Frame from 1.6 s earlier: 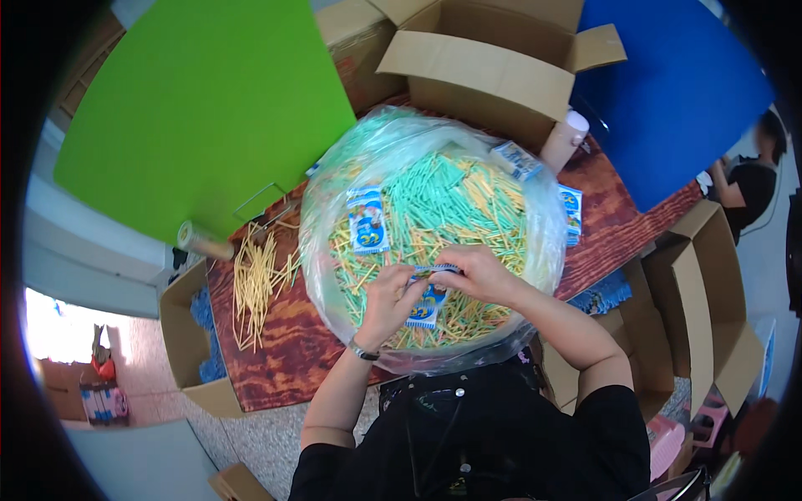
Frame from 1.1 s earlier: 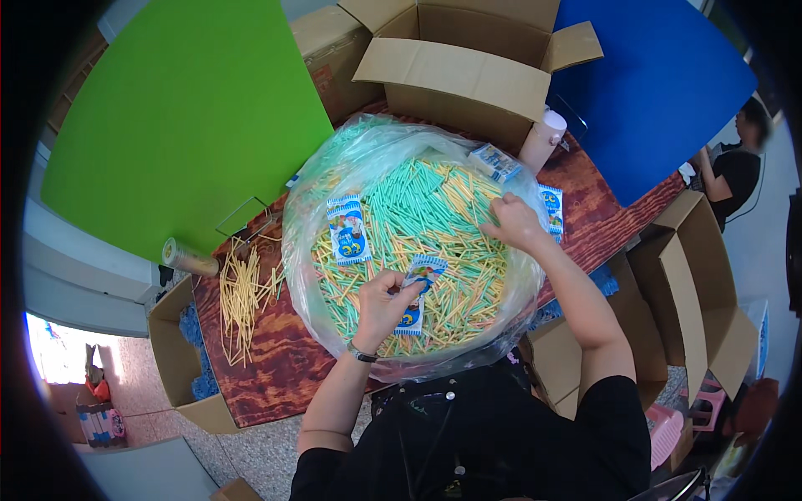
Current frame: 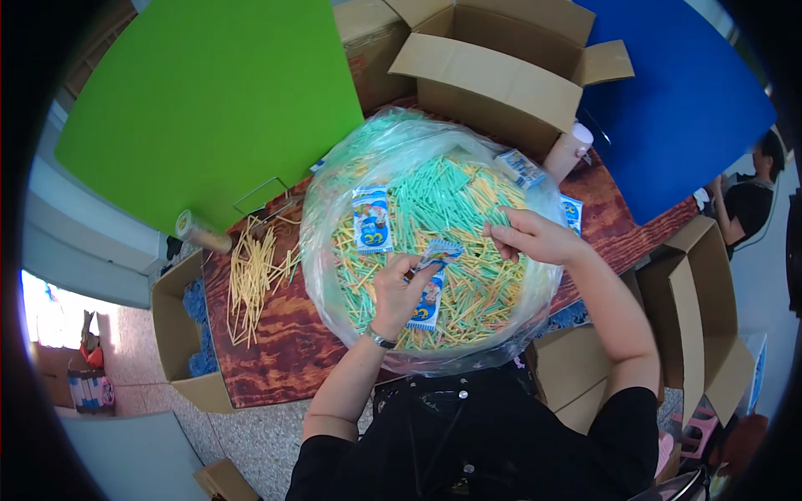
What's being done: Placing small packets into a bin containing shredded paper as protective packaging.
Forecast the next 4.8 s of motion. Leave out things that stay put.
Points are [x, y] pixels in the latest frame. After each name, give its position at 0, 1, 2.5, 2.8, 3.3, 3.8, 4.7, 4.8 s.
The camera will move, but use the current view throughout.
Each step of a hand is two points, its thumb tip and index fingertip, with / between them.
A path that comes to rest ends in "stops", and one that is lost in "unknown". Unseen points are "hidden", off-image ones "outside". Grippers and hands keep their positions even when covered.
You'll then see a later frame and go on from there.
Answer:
blue and white candy packet: [440, 254] [418, 251] [368, 219] stops
blue and white candy packet: [427, 304] [427, 304] [427, 281] [438, 278] [437, 275] [431, 261] stops
bunch of green and yellow candy straws: hidden hidden hidden hidden [503, 210] [495, 215] [434, 249] [432, 248]
left hand: [434, 269]/[424, 268] [429, 265]/[420, 258] [429, 290]/[427, 289] [434, 288]/[423, 295] [437, 284]/[425, 291] [431, 272]/[420, 274] [436, 269]/[427, 254] [437, 270]/[426, 253]
right hand: [492, 230]/[489, 236] [450, 248]/[447, 223] [441, 280]/[443, 270] [506, 224]/[509, 208] [504, 225]/[509, 214] [498, 214]/[496, 219] [465, 246]/[464, 237] [460, 242]/[453, 229]

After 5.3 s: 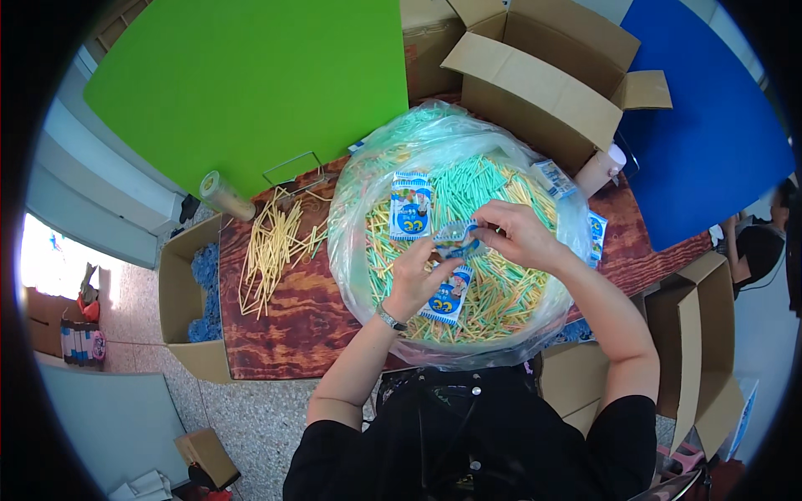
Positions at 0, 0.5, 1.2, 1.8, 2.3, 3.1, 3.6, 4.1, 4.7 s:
blue and white candy packet: [454, 240] [416, 225] [424, 216] stops
blue and white candy packet: [446, 296] [445, 293] [465, 274] [468, 261] [466, 254] [462, 251] [461, 260] [470, 261] [469, 253]
bunch of green and yellow candy straws: hidden hidden hidden [526, 230] [531, 230] [496, 225] [472, 234] [479, 238] [495, 246]
left hand: [459, 263]/[449, 239] [409, 230]/[401, 227] [462, 275]/[455, 275] [464, 266]/[454, 267] [462, 260]/[454, 260] [458, 253]/[454, 247] [462, 246]/[469, 244] [476, 263]/[473, 258] [464, 257]/[458, 247]
right hand: [478, 236]/[479, 226] [459, 276]/[467, 261] [485, 258]/[483, 252] [524, 238]/[534, 227] [537, 233]/[538, 232] [515, 236]/[523, 224] [481, 250]/[481, 236] [481, 256]/[482, 243] [514, 256]/[523, 244]

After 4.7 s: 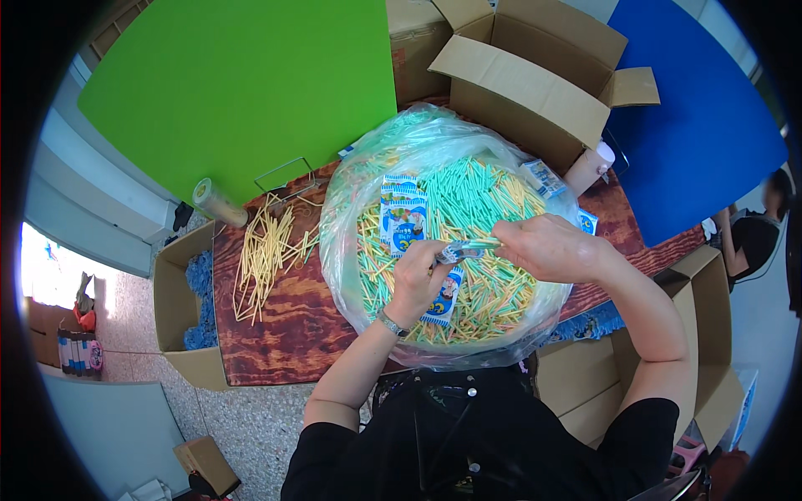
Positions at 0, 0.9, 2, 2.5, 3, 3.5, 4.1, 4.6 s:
blue and white candy packet: [457, 253] [437, 244] [414, 233] stops
blue and white candy packet: [442, 299] [442, 299] [456, 295] [461, 296] [473, 282] [465, 270] stops
left hand: [453, 258]/[447, 248] [436, 266]/[428, 242] [441, 281]/[439, 265] [446, 283]/[445, 275] [463, 290]/[455, 291] [461, 285]/[443, 288] [463, 286]/[447, 288] unknown
right hand: [502, 255]/[510, 242] [453, 245]/[452, 229] [468, 270]/[467, 260] [478, 292]/[484, 278] [479, 282]/[481, 272] [545, 231]/[547, 222] [550, 233]/[556, 219] [547, 224]/[548, 216]

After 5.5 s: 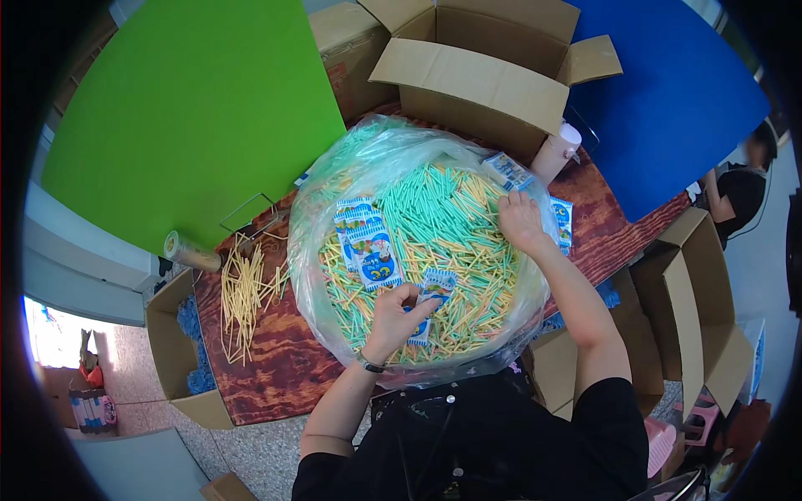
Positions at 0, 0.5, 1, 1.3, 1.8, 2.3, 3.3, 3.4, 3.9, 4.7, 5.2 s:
blue and white candy packet: [436, 287] [438, 252] [435, 252] [435, 267] [428, 272] [385, 273] [372, 258] stops
blue and white candy packet: [419, 331] [419, 331] [419, 331] [419, 331] [419, 331] [419, 331] [417, 306] [422, 304] [421, 291] [417, 273] [416, 266]
bunch of green and yellow candy straws: hidden [490, 242] [477, 275] [460, 251] [433, 260] hidden hidden hidden hidden hidden hidden
bunch of green and yellow candy straws: hidden hidden hidden hidden hidden hidden hidden hidden hidden [479, 190] [465, 247]
left hand: [436, 302]/[421, 306] [442, 260]/[445, 251] [443, 257]/[443, 254] [431, 279]/[414, 277] [434, 283]/[422, 265] [387, 287]/[376, 267] [405, 302]/[398, 283] [411, 304]/[404, 288] [423, 298]/[413, 305] [416, 283]/[404, 286] [416, 277]/[404, 274]
right hand: [505, 216]/[507, 208] [490, 237]/[487, 248] [474, 261]/[470, 274] [468, 265]/[476, 255] [450, 272]/[449, 247] [396, 260]/[400, 248] [440, 285]/[430, 276] [432, 289]/[432, 279] [464, 220]/[464, 212] [476, 200]/[478, 204] [454, 237]/[447, 243]

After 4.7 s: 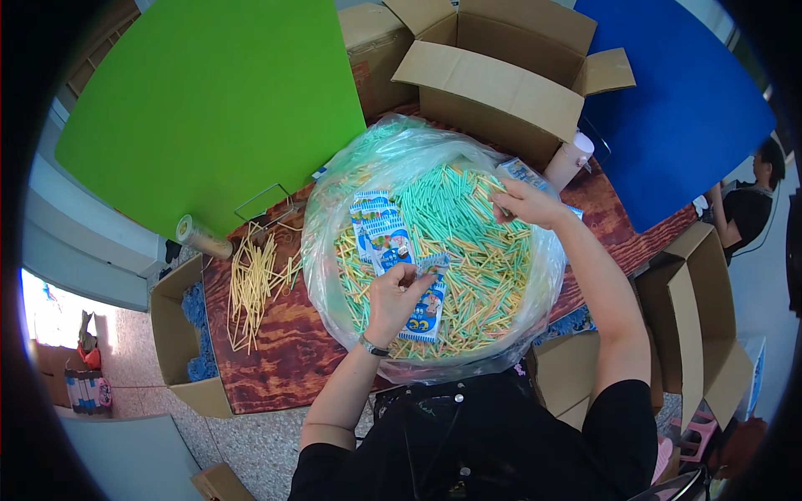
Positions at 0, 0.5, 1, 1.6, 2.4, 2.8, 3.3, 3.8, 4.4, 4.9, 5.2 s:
blue and white candy packet: [432, 267] [432, 260] [437, 263] [432, 271] [428, 268] [427, 268] [413, 265] [390, 257] stops
blue and white candy packet: [424, 314] [424, 314] [424, 314] [424, 314] [424, 314] [424, 314] [424, 314] [424, 314] [420, 314] [425, 308] [432, 290]
bunch of green and yellow candy straws: [495, 192] [481, 244] [452, 252] [450, 255] [449, 256] [434, 258] hidden hidden hidden hidden hidden
left hand: [430, 278]/[418, 280] [431, 272]/[419, 268] [429, 273]/[420, 263] [431, 280]/[426, 270] [433, 275]/[416, 262] [440, 276]/[424, 257] [427, 281]/[406, 245] [380, 285]/[374, 267] [408, 284]/[409, 269] [420, 298]/[410, 274] [422, 290]/[418, 282]
right hand: [492, 201]/[494, 205] [471, 233]/[464, 240] [469, 258]/[473, 245] [465, 257]/[468, 245] [465, 265]/[474, 251] [452, 261]/[445, 245] [429, 261]/[425, 243] [399, 239]/[400, 232] [437, 292]/[443, 281] [442, 289]/[443, 280] [443, 282]/[447, 272]

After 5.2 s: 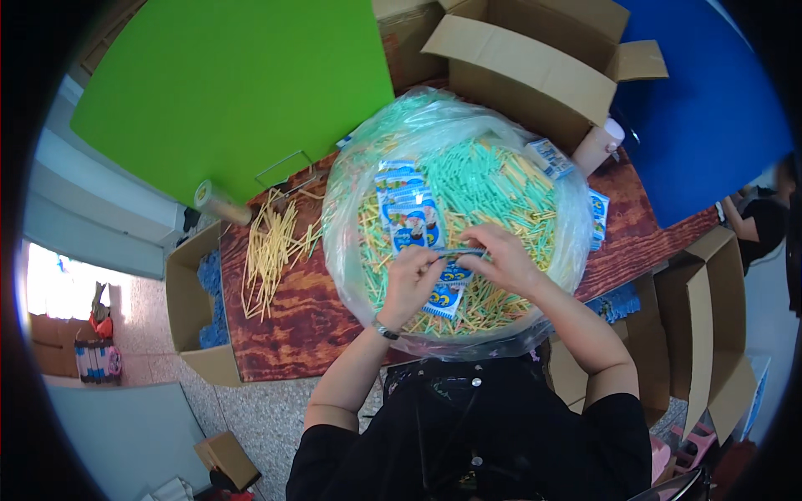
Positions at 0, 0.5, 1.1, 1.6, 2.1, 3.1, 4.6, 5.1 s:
blue and white candy packet: [454, 263] [460, 257] [453, 242] [453, 231] [449, 238] [428, 232] [431, 236] [402, 221]
bunch of green and yellow candy straws: hidden hidden [505, 177] [510, 180] [472, 216] [474, 213] [442, 215] hidden
left hand: [442, 264]/[438, 256] [457, 268]/[443, 274] [452, 256]/[439, 257] [453, 246]/[439, 247] [451, 248]/[438, 244] [450, 242]/[441, 227] [453, 257]/[430, 234] [394, 257]/[386, 243]
right hand: [464, 256]/[469, 247] [486, 234]/[482, 228] [505, 184]/[513, 181] [508, 181]/[512, 196] [480, 226]/[493, 216] [475, 228]/[489, 220] [464, 228]/[440, 192] [430, 216]/[428, 208]

